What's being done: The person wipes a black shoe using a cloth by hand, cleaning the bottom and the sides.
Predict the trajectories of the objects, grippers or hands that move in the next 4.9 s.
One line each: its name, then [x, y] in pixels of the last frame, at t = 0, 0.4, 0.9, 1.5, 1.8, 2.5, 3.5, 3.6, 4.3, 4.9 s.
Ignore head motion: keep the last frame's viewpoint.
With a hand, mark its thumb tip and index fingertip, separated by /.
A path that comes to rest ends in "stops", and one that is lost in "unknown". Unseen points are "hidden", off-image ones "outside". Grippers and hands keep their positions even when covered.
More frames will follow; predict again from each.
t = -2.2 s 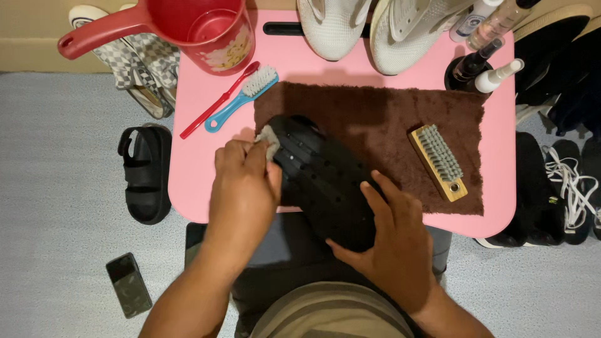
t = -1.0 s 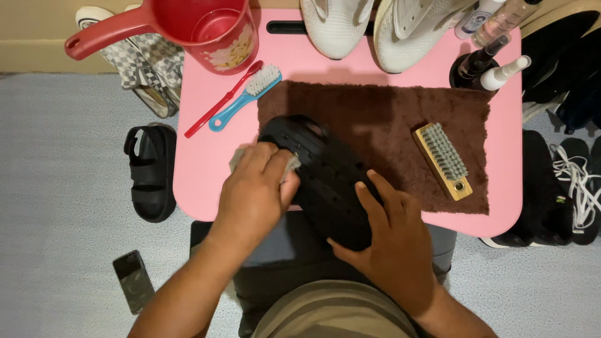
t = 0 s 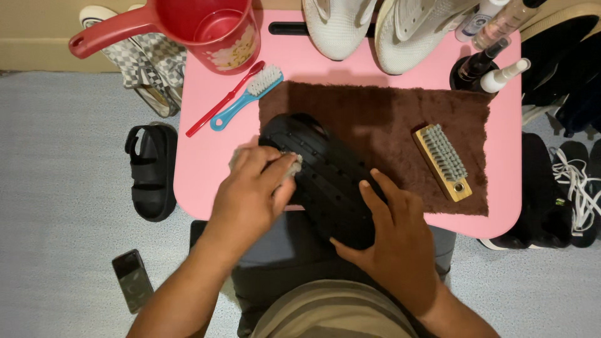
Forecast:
black sandal: [323, 181] [322, 181] [323, 183] [322, 181] [321, 182] [329, 178] [337, 192] [339, 192] [342, 195] [342, 185]
gray cloth: [289, 164] [283, 164] [288, 166] [261, 181] [272, 202] [287, 155] [230, 220] [235, 196] [261, 197] [258, 197]
left hand: [289, 175]/[294, 154] [286, 170]/[288, 161] [285, 170]/[292, 155] [306, 210]/[299, 181] [327, 244]/[330, 218] [280, 174]/[289, 146] [196, 169]/[211, 165] [214, 163]/[224, 156] [274, 165]/[266, 144] [241, 167]/[234, 172]
right hand: [335, 235]/[364, 185] [333, 234]/[358, 187] [334, 235]/[362, 187] [334, 237]/[363, 185] [331, 236]/[363, 189] [346, 237]/[359, 179] [419, 222]/[371, 218] [419, 214]/[358, 213] [407, 198]/[392, 181] [319, 213]/[343, 138]

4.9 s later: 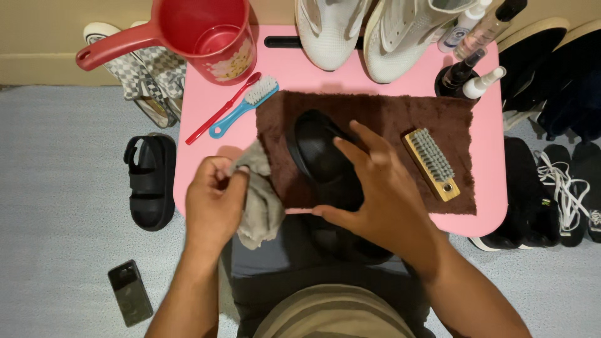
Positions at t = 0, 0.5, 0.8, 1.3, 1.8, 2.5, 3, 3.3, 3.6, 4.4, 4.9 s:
gray cloth: [257, 199] [298, 148] [268, 193] [281, 189] [279, 186] [274, 159] [279, 177] [296, 131] [268, 177] [301, 133] [304, 144]
left hand: [241, 171]/[235, 175] [294, 169]/[302, 150] [249, 163]/[254, 176] [321, 139]/[327, 128] [299, 145]/[307, 122] [277, 98]/[276, 96] [290, 126]/[296, 112] [298, 174]/[295, 165] [248, 147]/[273, 148] [299, 161]/[317, 143] [305, 166]/[298, 165]
right hand: [316, 213]/[338, 141] [316, 194]/[311, 162] [314, 195]/[313, 164] [315, 197]/[320, 166] [315, 197]/[322, 165] [316, 196]/[323, 167] [317, 198]/[322, 166] [318, 194]/[326, 163] [319, 192]/[327, 177] [319, 192]/[346, 182] [320, 191]/[343, 177]

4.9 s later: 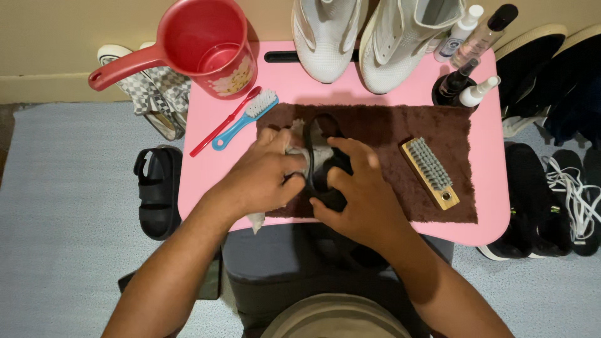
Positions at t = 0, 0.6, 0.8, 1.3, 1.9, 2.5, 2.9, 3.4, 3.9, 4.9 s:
gray cloth: [299, 155] [294, 150] [292, 146] [282, 175] [272, 172] [293, 164] [294, 187] [292, 186] [292, 187] [298, 180]
left hand: [299, 177]/[293, 175] [296, 177]/[295, 159] [295, 177]/[293, 157] [287, 175]/[304, 171] [303, 193]/[300, 174] [305, 194]/[314, 160] [290, 208]/[299, 181] [297, 213]/[300, 188] [315, 213]/[326, 197] [299, 207]/[302, 181]
right hand: [314, 201]/[336, 187] [315, 200]/[339, 191] [317, 196]/[341, 189] [323, 191]/[339, 190] [322, 189]/[340, 193] [327, 195]/[338, 189] [320, 195]/[321, 182] [324, 196]/[322, 186] [342, 184]/[331, 184] [336, 185]/[336, 185]

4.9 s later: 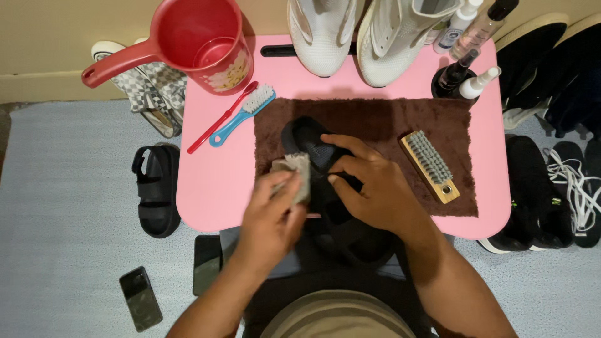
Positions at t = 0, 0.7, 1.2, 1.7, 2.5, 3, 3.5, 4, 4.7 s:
gray cloth: [296, 176] [291, 186] [292, 184] [314, 217] [334, 234] [285, 174] [300, 193] [294, 183] [288, 181]
left hand: [297, 203]/[300, 176] [310, 216]/[320, 184] [314, 213]/[313, 177] [323, 258]/[339, 227] [311, 222]/[315, 187] [282, 183]/[283, 149] [274, 184]/[291, 156] [280, 170]/[297, 137] [273, 151]/[298, 131]
right hand: [334, 180]/[334, 180] [341, 181]/[333, 178] [337, 178]/[335, 178] [334, 178]/[334, 180] [335, 180]/[335, 178] [335, 180]/[316, 173] [340, 177]/[312, 153] [339, 178]/[314, 163] [340, 179]/[317, 166]

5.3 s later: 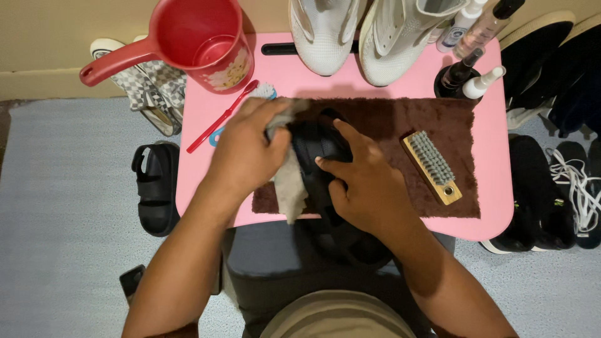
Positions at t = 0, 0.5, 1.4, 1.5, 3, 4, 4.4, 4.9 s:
black sandal: [328, 190] [326, 186] [321, 194] [320, 196] [320, 153] stops
gray cloth: [287, 169] [285, 150] [294, 217] [280, 247] [306, 193] [330, 221] [295, 222] [296, 224]
left hand: [278, 131]/[288, 100] [297, 169]/[293, 146] [288, 241]/[304, 223] [263, 255]/[286, 230] [307, 225]/[327, 203] [328, 232]/[332, 219] [287, 231]/[296, 226] [276, 246]/[295, 228]
right hand: [340, 179]/[320, 167] [338, 178]/[318, 166] [337, 179]/[313, 163] [322, 189]/[311, 165] [309, 235]/[330, 187] [315, 235]/[327, 181] [307, 240]/[324, 181] [311, 237]/[324, 181]

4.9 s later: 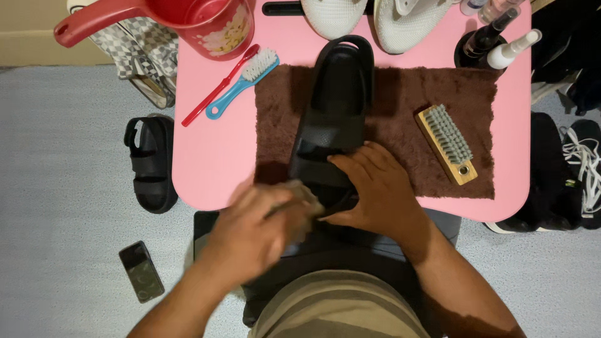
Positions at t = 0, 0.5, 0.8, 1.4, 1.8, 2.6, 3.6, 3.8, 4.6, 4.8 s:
gray cloth: [302, 204] [301, 209] [293, 214] [350, 247] [383, 185] [374, 198] [370, 172] [381, 171] [371, 167] [355, 167]
left hand: [281, 227]/[301, 208] [289, 230]/[301, 224] [280, 226]/[294, 218] [339, 262]/[345, 231] [339, 226]/[330, 170] [340, 212]/[328, 168] [342, 216]/[315, 156] stops
right hand: [316, 218]/[332, 159] [318, 212]/[328, 161] [319, 215]/[331, 160] [350, 263]/[350, 233] [382, 178]/[380, 155] [373, 196]/[375, 181] [362, 192]/[349, 183] [375, 183]/[366, 172] [368, 191]/[356, 176] [350, 197]/[332, 190]

